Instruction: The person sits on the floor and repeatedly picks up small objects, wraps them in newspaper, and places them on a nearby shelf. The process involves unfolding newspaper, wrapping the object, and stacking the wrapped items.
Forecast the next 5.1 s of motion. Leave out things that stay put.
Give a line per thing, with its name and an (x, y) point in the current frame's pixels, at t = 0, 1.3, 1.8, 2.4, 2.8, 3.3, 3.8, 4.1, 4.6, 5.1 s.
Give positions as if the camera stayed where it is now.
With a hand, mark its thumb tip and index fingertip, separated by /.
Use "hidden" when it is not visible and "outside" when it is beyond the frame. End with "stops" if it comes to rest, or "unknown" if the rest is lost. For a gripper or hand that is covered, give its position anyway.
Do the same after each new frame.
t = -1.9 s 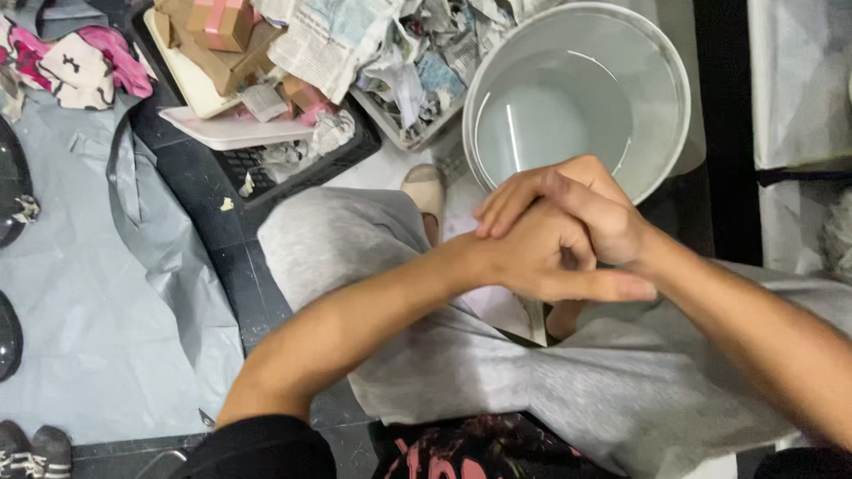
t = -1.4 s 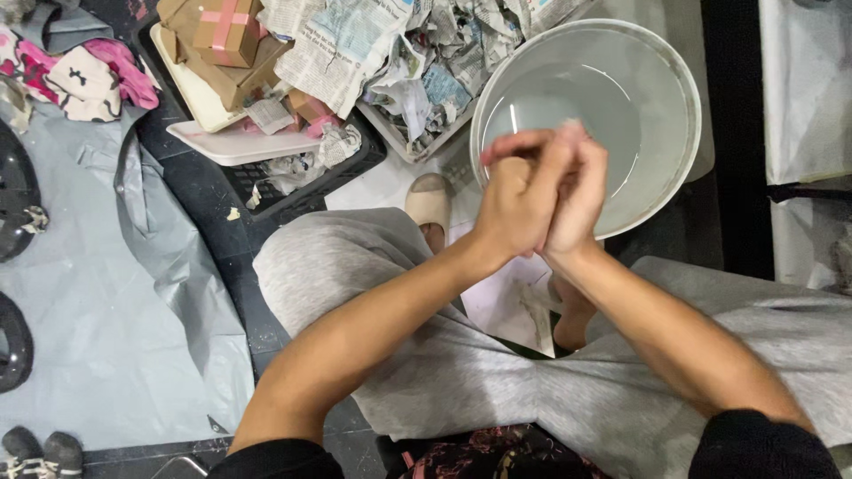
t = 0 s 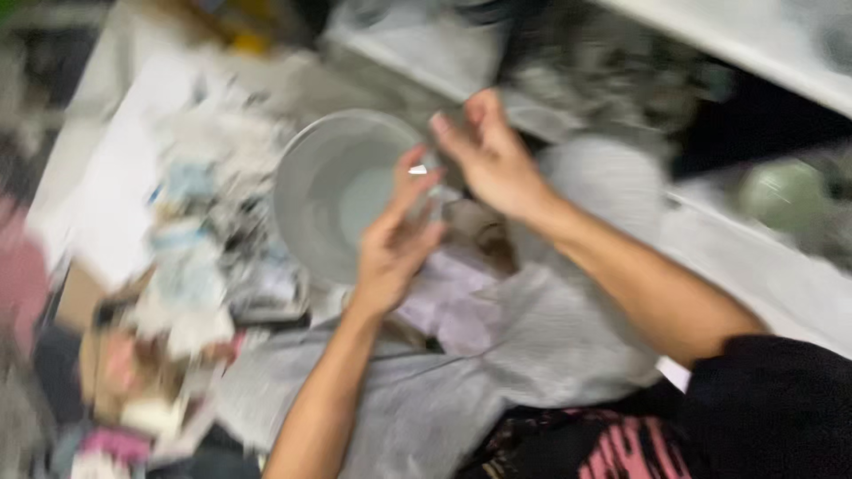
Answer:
newspaper strip with red headline: hidden hidden (302, 155) (302, 155) (302, 155) (265, 181) (239, 241) (202, 206) (103, 224) (103, 224)
left hand: (444, 233)/(436, 177) (138, 287)/(120, 269) (220, 322)/(216, 331) (283, 308)/(282, 302) (291, 305)/(274, 288) (303, 315)/(278, 283) (304, 304)/(283, 278) (307, 301)/(302, 288) (311, 307)/(315, 298) (311, 306)/(317, 295)
right hand: (436, 131)/(460, 124) (373, 230)/(364, 252) (280, 237)/(269, 230) (305, 216)/(304, 207) (311, 226)/(303, 221) (287, 231)/(271, 189) (259, 250)/(285, 239) (291, 246)/(260, 239) (285, 256)/(266, 238) (304, 237)/(294, 207)

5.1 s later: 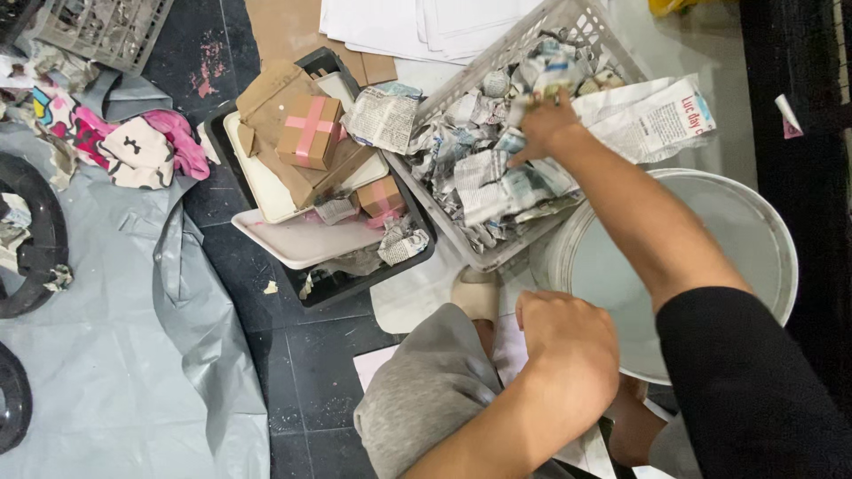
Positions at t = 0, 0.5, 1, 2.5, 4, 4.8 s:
newspaper sheet with blue band and photo: hidden hidden hidden (533, 152) outside outside
left hand: (584, 369)/(578, 346) (598, 372)/(584, 351) (600, 386)/(585, 358) (587, 283)/(555, 266) outside (802, 287)/(822, 279)
right hand: (510, 170)/(529, 129) (483, 198)/(468, 191) (457, 195)/(461, 174) (560, 141)/(571, 114) outside outside

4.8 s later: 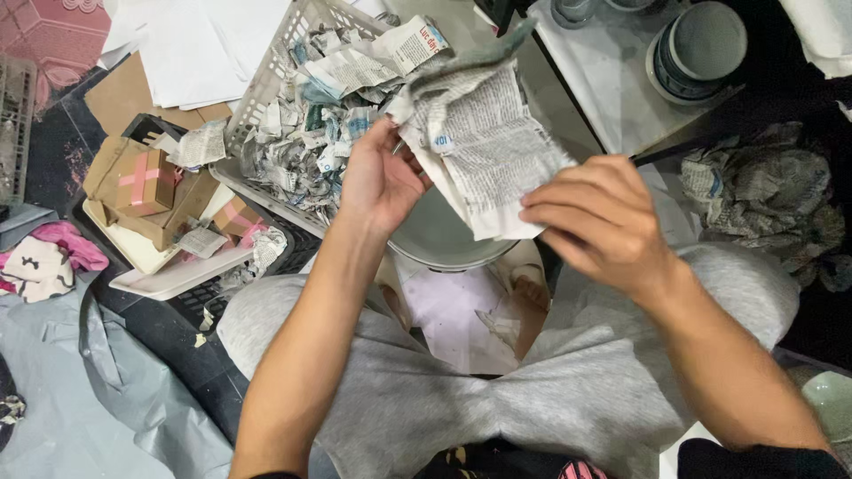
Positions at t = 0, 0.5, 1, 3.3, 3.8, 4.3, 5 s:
newspaper sheet with blue band and photo: (479, 144) (506, 142) (504, 144) (539, 236) (554, 244) (540, 241) (543, 229)
left hand: (391, 116)/(417, 110) (459, 146)/(455, 142) (454, 150)/(463, 117) (462, 227)/(468, 216) (483, 287)/(485, 219) (472, 268)/(472, 214) (475, 255)/(483, 206)
right hand: (529, 221)/(527, 215) (498, 182)/(550, 124) (491, 189)/(517, 142) unknown

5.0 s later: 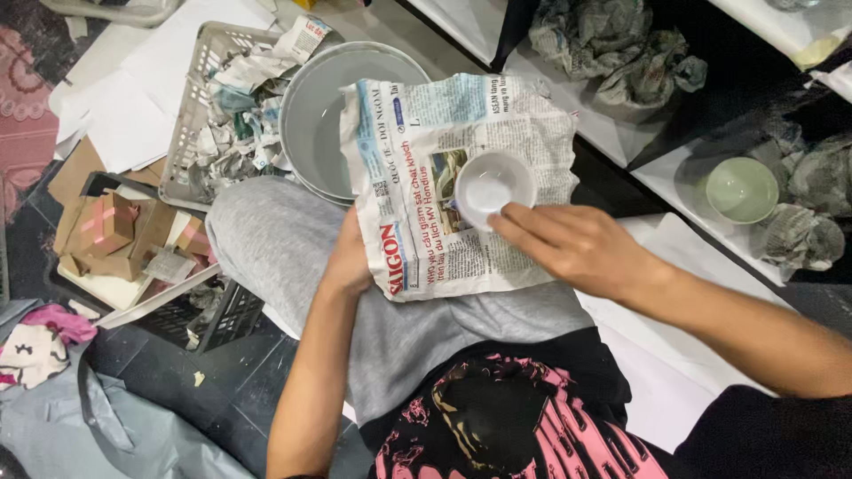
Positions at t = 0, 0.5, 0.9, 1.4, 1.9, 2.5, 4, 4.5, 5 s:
newspaper sheet with blue band and photo: (459, 186) (486, 177) (508, 172) (506, 160) (502, 157) (507, 160) (495, 196) (498, 203) (530, 197)
small white cup: (493, 189) (467, 200) (476, 195) (485, 181) (483, 175) hidden hidden hidden hidden
left hand: (403, 228)/(403, 185) (455, 227)/(453, 205) (454, 189)/(450, 157) (469, 181)/(459, 147) (470, 189)/(466, 156) (474, 196)/(471, 160) (495, 195)/(499, 153) (475, 179)/(487, 160) (524, 215)/(524, 177)
right hand: (526, 234)/(497, 214) (511, 243)/(477, 223) (547, 216)/(586, 145) (515, 235)/(532, 204) (488, 238)/(481, 216) (497, 239)/(499, 212) (513, 191)/(504, 165) (519, 199)/(505, 160) (542, 182)/(529, 159)

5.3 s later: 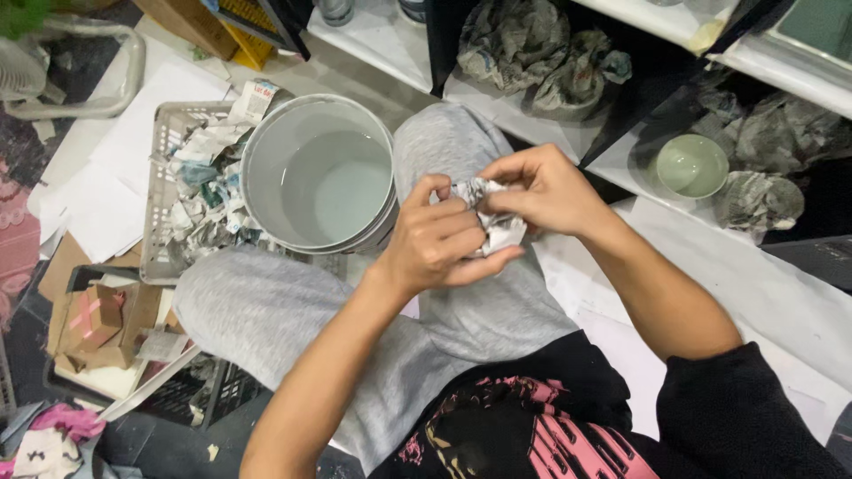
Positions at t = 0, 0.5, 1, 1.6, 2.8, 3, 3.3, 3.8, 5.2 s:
newspaper sheet with blue band and photo: (485, 217) (554, 94) (559, 62) outside hidden hidden hidden hidden hidden
left hand: (517, 250)/(474, 248) (572, 112)/(514, 131) (571, 26)/(530, 70) (541, 89)/outside (590, 28)/outside (478, 102)/(491, 72) (335, 260)/(325, 232) (282, 296)/(287, 297) (263, 282)/(276, 277)
right hand: (488, 201)/(472, 187) (617, 116)/(584, 76) (602, 77)/(568, 82) (540, 81)/(562, 47) outside outside (333, 215)/(315, 160) (288, 272)/(281, 261) (312, 281)/(294, 283)

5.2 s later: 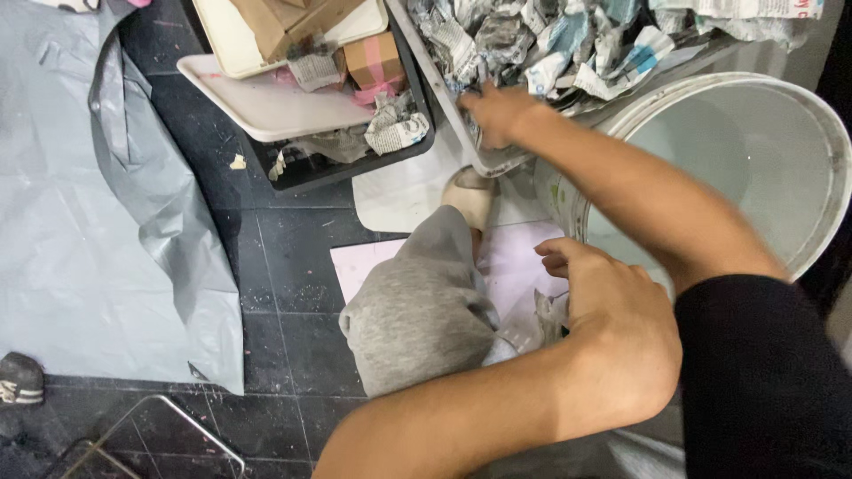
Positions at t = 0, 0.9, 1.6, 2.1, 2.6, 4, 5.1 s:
newspaper sheet with red masthead and yellow-green panel: hidden (613, 62) outside outside outside outside outside
left hand: (627, 353)/(606, 305) (663, 215)/(636, 214) outside outside outside (748, 436)/(812, 393) outside/(802, 476)
right hand: (495, 141)/(468, 102) (628, 69)/(634, 57) outside outside outside outside outside

